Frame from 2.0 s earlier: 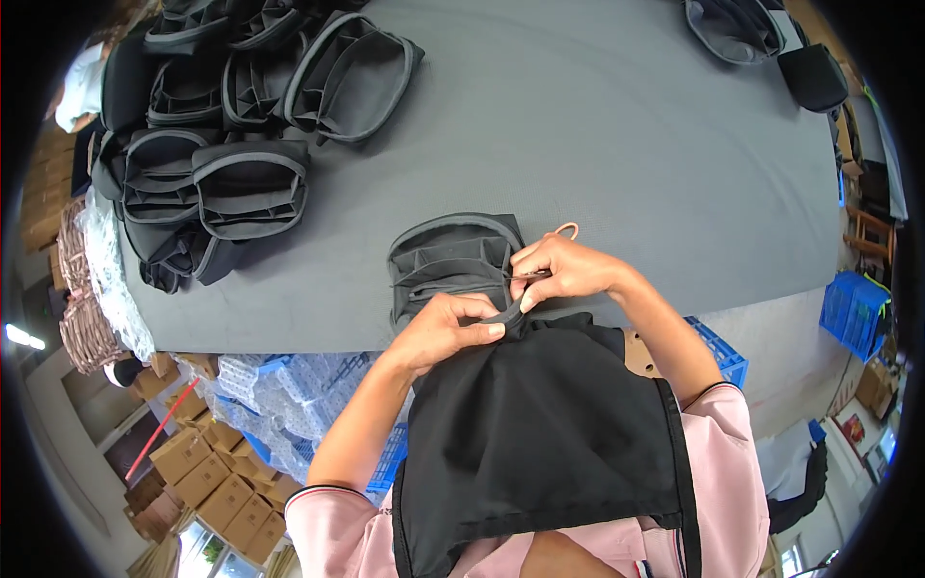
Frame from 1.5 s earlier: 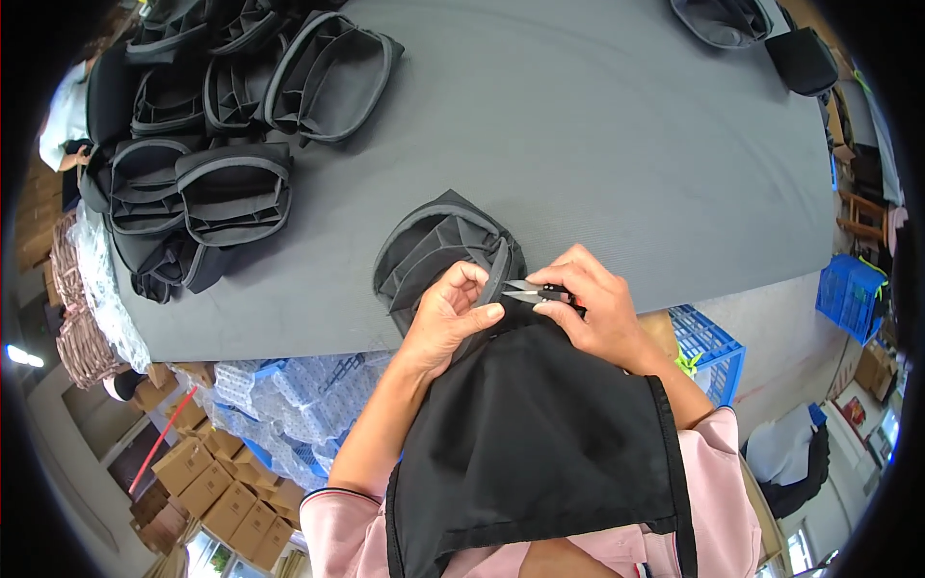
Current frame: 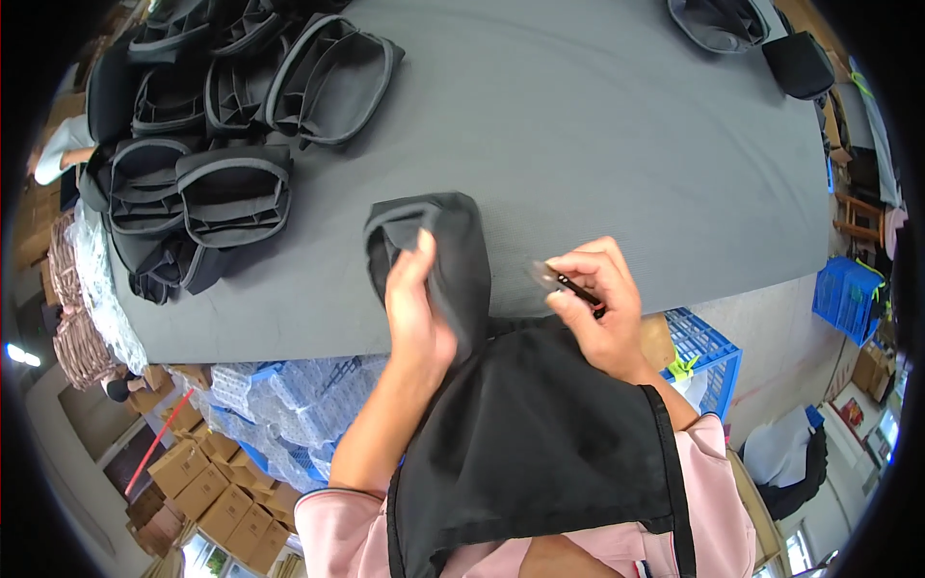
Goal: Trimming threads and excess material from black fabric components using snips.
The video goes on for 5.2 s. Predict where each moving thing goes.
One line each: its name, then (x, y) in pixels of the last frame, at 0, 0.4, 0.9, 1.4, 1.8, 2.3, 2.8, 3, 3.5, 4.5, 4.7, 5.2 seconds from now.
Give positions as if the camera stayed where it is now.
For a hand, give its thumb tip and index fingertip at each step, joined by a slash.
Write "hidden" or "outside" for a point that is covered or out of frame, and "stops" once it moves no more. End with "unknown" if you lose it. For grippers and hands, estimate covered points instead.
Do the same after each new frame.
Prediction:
black thread snips with orange loop: (572, 288) (531, 224) (545, 207) (526, 260) (552, 260) (522, 220) (514, 205) (516, 204) (525, 195) (519, 247) (546, 205) (495, 179)
black fabric pouch with dividers: (432, 267) (448, 247) (431, 254) (432, 252) (432, 249) (424, 237) (417, 231) (418, 234) (421, 231) stops
left hand: (435, 233)/(454, 232) (469, 224)/(477, 223) (488, 217)/(466, 212) (490, 214)/(467, 210) (490, 209)/(468, 209) (501, 259)/(462, 240) (465, 238)/(455, 230) (466, 234)/(455, 228) (476, 225)/(459, 219) (480, 222)/(469, 213) stops
right hand: (535, 301)/(546, 266) (501, 229)/(521, 214) (519, 224)/(525, 212) (525, 265)/(525, 244) (534, 264)/(541, 243) (498, 226)/(508, 222) (492, 229)/(493, 215) (493, 228)/(493, 213) (498, 220)/(498, 207) (524, 254)/(517, 232) (517, 217)/(524, 205) (474, 202)/(494, 194)

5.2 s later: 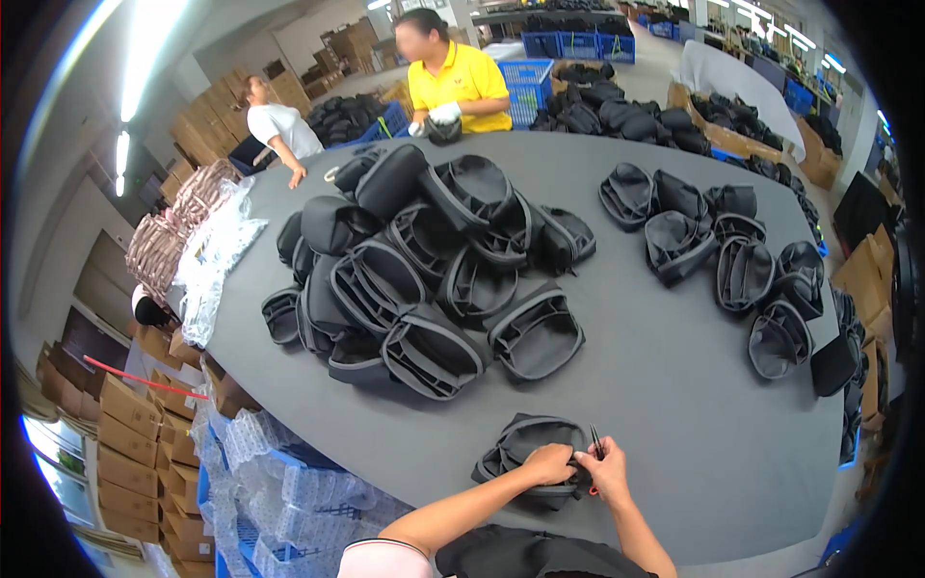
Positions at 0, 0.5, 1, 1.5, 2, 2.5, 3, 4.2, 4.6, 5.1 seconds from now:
black thread snips with orange loop: (597, 445) (599, 448) (607, 441) (619, 441) (616, 466) (610, 477) (601, 501) (596, 512) (601, 514) (594, 491)
black fabric pouch with dividers: (535, 460) (543, 464) (549, 465) (551, 463) (546, 478) (546, 496) stops
left hand: (573, 469)/(564, 460) (584, 477)/(576, 467) (596, 482)/(590, 468) (601, 478)/(594, 464) (595, 478)/(588, 467) (580, 495)/(588, 475) (579, 504)/(586, 488) (575, 483)/(580, 471) (574, 487)/(579, 473) (586, 509)/(584, 493)
right hand: (577, 454)/(591, 454) (598, 453)/(601, 446) (599, 449)/(605, 438) (601, 451)/(604, 442) (597, 466)/(599, 464) (601, 483)/(607, 475) (600, 507)/(604, 494) (591, 521)/(597, 505) (595, 517)/(603, 505) (587, 495)/(601, 481)

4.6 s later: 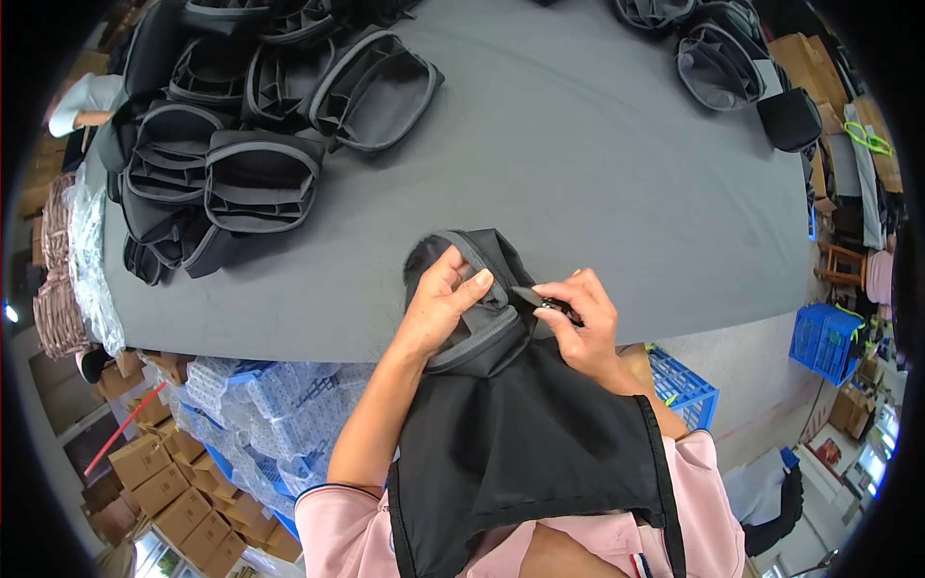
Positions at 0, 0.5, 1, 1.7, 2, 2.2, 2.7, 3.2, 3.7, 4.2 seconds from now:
black thread snips with orange loop: (546, 302) (522, 274) (616, 239) (592, 8) outside (610, 32) (592, 184) (554, 244) (551, 252) (549, 268)
black fabric pouch with dividers: (468, 302) (469, 302) (426, 194) (266, 66) stops
black fabric pouch with dividers: outside outside outside outside outside (561, 11) (503, 218) (454, 243) (450, 256) (445, 249)
left hand: (492, 274)/(495, 250) (523, 300)/(512, 278) (400, 185)/(380, 182) (353, 101)/(324, 40) (464, 99)/(463, 33) (539, 111)/(541, 48) (555, 268)/(537, 242) (516, 274)/(492, 263) (515, 276)/(494, 275) (516, 268)/(495, 266)
right hand: (541, 308)/(544, 288) (515, 282)/(527, 256) (587, 232)/(578, 242) (583, 9)/(581, 11) outside (601, 35)/(620, 42) (590, 185)/(583, 179) (523, 255)/(526, 259) (530, 262)/(529, 268) (545, 280)/(550, 254)

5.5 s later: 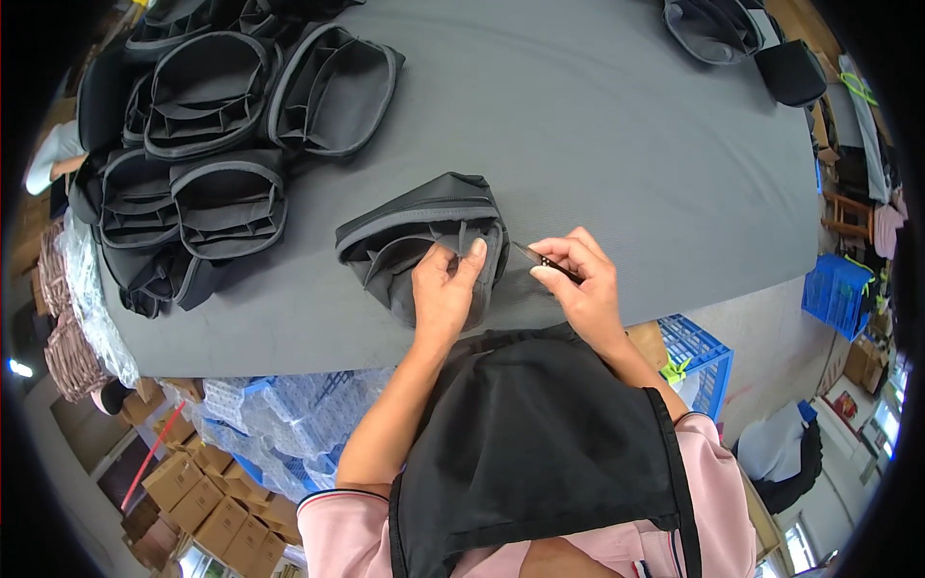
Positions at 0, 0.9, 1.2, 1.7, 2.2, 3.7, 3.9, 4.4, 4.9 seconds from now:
black thread snips with orange loop: (548, 262) (544, 282) (508, 269) (519, 285) (544, 317) (537, 298) (539, 296) (538, 318) (513, 238)
black fabric pouch with dividers: (425, 250) (423, 255) (428, 254) (435, 303) (436, 297) (450, 301) (452, 302) (433, 278) (420, 256)
left hand: (481, 245)/(470, 262) (478, 261)/(467, 273) (482, 314)/(453, 265) (500, 355)/(504, 339) (507, 343)/(494, 319) (481, 314)/(502, 327) (483, 319)/(506, 329) (407, 218)/(442, 217) (488, 264)/(469, 255)
right hand: (534, 270)/(534, 250) (527, 296)/(525, 269) (494, 282)/(488, 259) (508, 313)/(513, 300) (540, 325)/(541, 300) (538, 309)/(533, 286) (541, 308)/(532, 285) (506, 331)/(525, 282) (495, 238)/(512, 232)

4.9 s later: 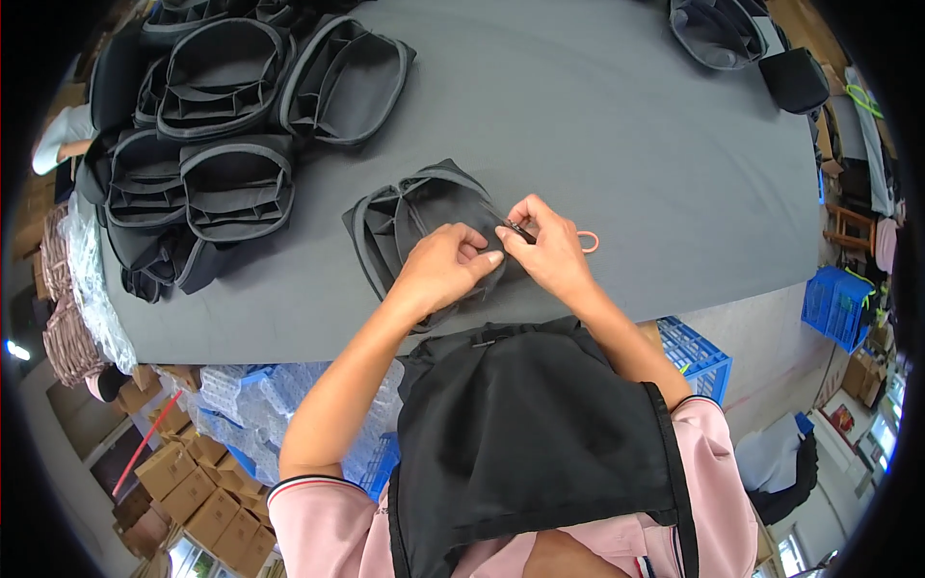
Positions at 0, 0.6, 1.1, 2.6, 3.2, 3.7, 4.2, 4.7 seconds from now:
black thread snips with orange loop: (519, 231) (541, 221) (520, 276) (515, 227) (527, 244) (514, 247) (514, 244) (554, 224)
left hand: (493, 255)/(474, 246) (484, 240)/(465, 249) (477, 234)/(461, 244) (468, 238)/(458, 231) (485, 232)/(461, 230) (488, 232)/(470, 225) stops
right hand: (501, 229)/(518, 225) (513, 232)/(527, 217) (517, 282)/(521, 261) (496, 247)/(499, 238) (518, 250)/(518, 231) (531, 257)/(525, 242) (534, 255)/(526, 239) (533, 232)/(545, 221)

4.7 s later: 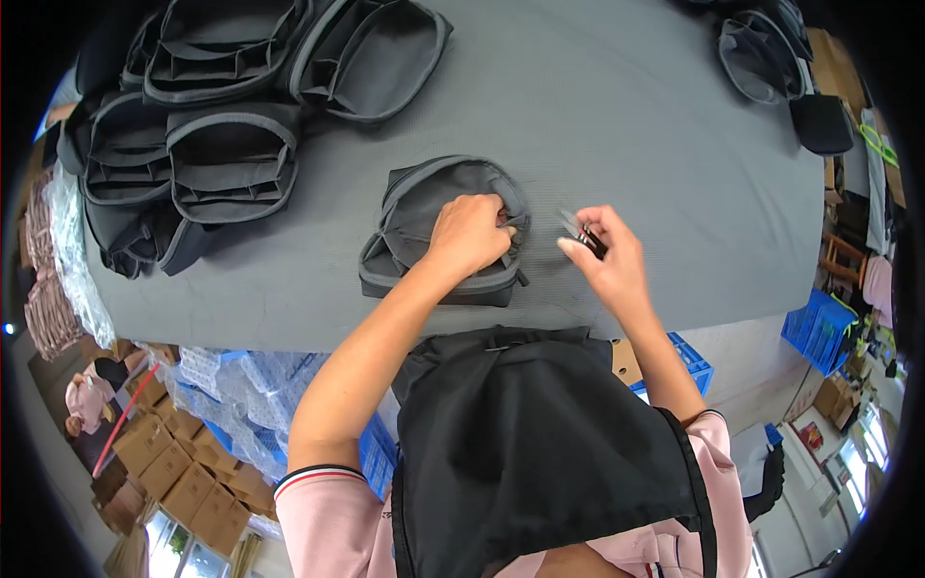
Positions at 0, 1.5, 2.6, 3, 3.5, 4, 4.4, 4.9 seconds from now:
black thread snips with orange loop: (584, 236) (580, 274) (576, 319) (563, 324) (569, 324) (636, 283) (675, 178) (746, 11)
black fabric pouch with dividers: (444, 231) (492, 300) (485, 309) (488, 314) (501, 310) (276, 142) hidden hidden
black fabric pouch with dividers: hidden (796, 42) (796, 42) (796, 42) (796, 42) (796, 42) (796, 42) outside
left hand: (513, 232)/(495, 219) (548, 295)/(533, 272) (525, 278)/(523, 256) (522, 283)/(520, 262) (529, 279)/(531, 257) (210, 175)/(208, 207) unknown
right hand: (561, 242)/(575, 231) (579, 285)/(586, 263) (571, 327)/(578, 306) (556, 334)/(565, 311) (567, 331)/(578, 314) (612, 280)/(614, 268) (662, 164)/(650, 167) (736, 0)/(750, 8)

